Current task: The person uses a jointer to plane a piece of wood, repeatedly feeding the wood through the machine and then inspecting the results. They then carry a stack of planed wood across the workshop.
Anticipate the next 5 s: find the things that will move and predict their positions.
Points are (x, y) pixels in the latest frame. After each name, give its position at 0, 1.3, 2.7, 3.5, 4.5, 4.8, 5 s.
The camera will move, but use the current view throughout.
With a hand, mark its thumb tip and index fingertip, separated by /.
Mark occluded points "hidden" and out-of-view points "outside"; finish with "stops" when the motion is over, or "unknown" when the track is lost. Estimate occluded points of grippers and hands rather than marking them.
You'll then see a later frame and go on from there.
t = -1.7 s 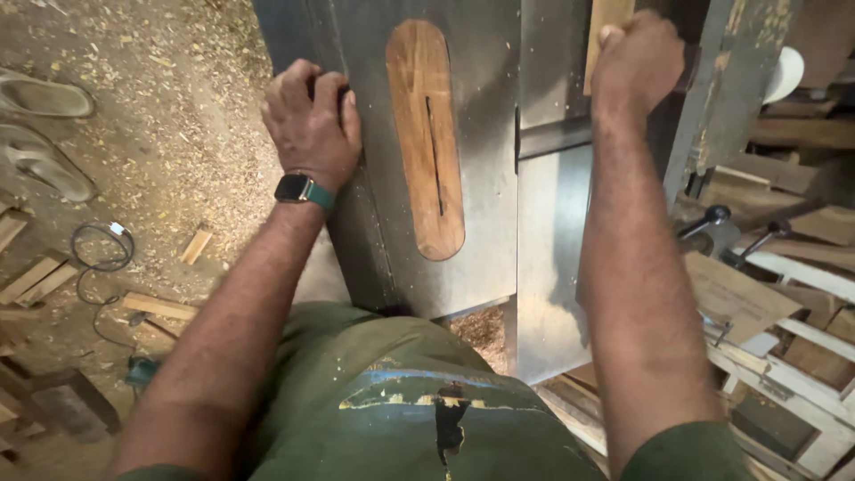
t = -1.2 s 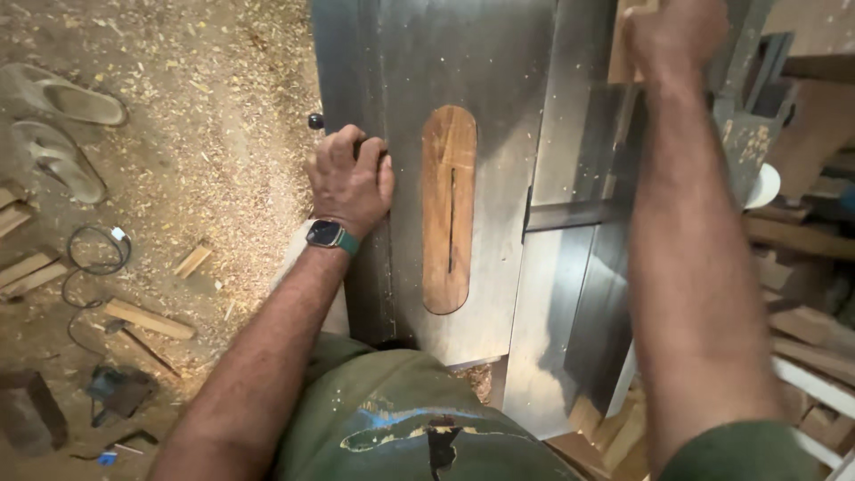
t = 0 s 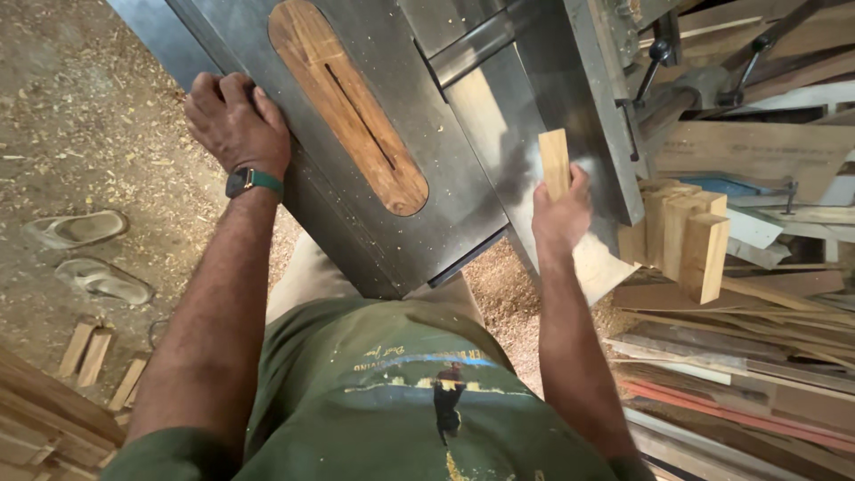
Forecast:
small light wooden block: (556, 168) (545, 165) (551, 147) (555, 152) (541, 136) (534, 121) (528, 117)
right hand: (540, 187)/(570, 166) (543, 186)/(563, 170) (553, 170)/(564, 163) (564, 168)/(568, 160) (546, 149)/(556, 137) (537, 133)/(546, 123) (533, 127)/(542, 117)

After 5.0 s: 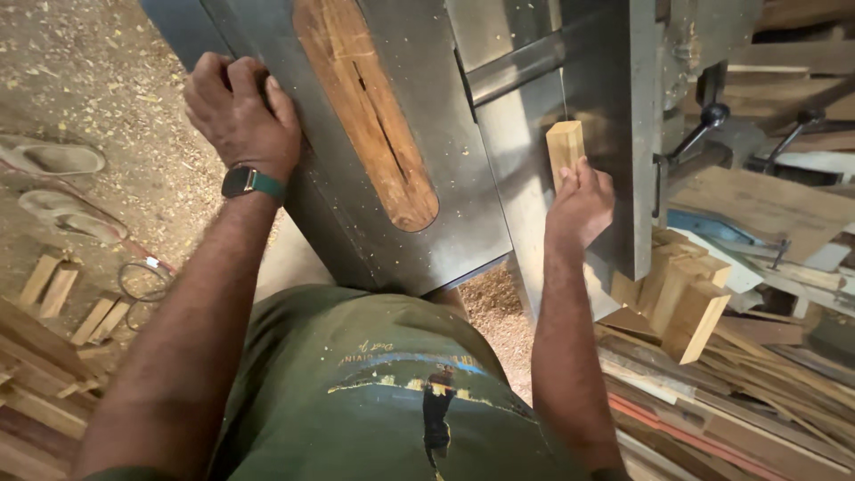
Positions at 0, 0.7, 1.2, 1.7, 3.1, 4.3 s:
small light wooden block: (566, 155) (554, 113) (551, 95) (550, 81) outside (568, 242)
left hand: (267, 91)/(255, 73) (269, 89)/(255, 73) (267, 88)/(254, 74) (265, 89)/(255, 76) (265, 82)/(248, 65) (284, 87)/(268, 74)
right hand: (570, 168)/(581, 158) (555, 129)/(568, 120) (553, 112)/(564, 105) (552, 98)/(563, 88) outside (589, 247)/(546, 200)

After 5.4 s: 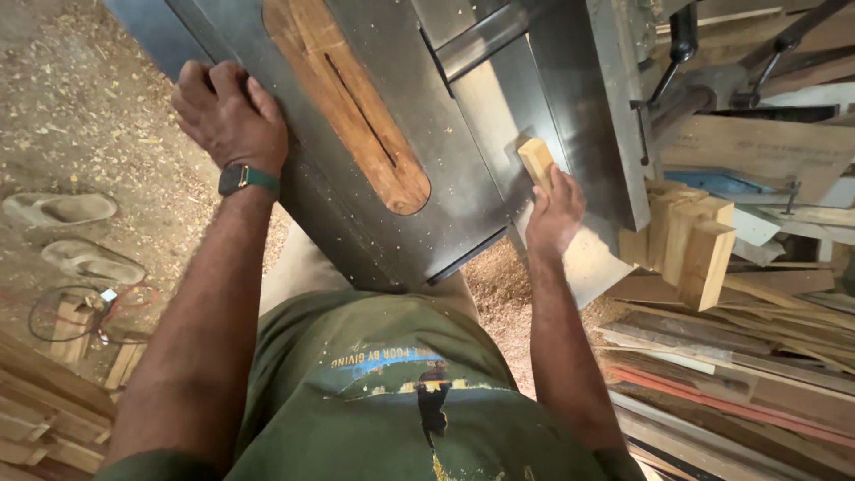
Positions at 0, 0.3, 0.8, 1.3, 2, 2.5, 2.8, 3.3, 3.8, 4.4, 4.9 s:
small light wooden block: (540, 168) (553, 155) (560, 151) (558, 144) (546, 123) (535, 92) (527, 71) (522, 50) (516, 40) (518, 53) (515, 44)
right hand: (540, 188)/(556, 166) (558, 177)/(570, 156) (567, 167)/(575, 154) (562, 164)/(574, 147) (550, 140)/(562, 124) (540, 110)/(551, 94) (532, 90)/(544, 73) (525, 73)/(537, 54) (521, 61)/(533, 45) (521, 73)/(533, 59) (519, 63)/(531, 46)

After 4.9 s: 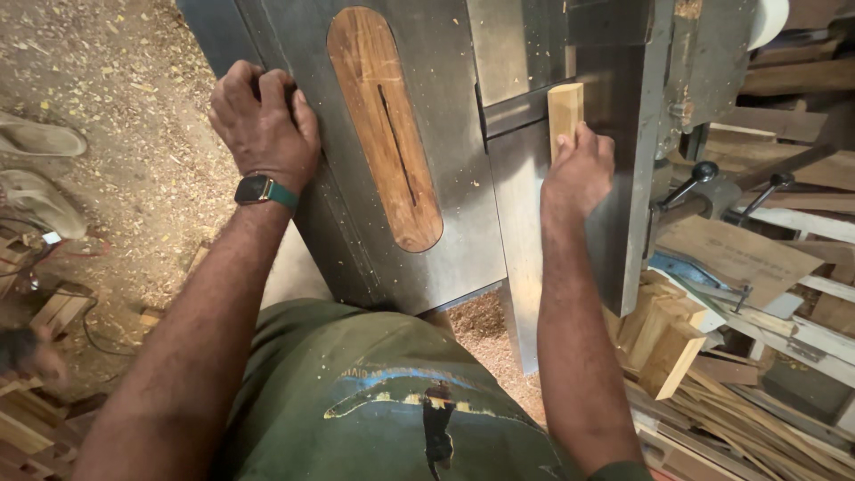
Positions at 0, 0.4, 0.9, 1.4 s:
small light wooden block: (565, 119) (563, 105) (564, 83) (558, 36)
right hand: (564, 137)/(580, 125) (563, 129)/(577, 114) (562, 108)/(575, 93) (556, 56)/(571, 50)

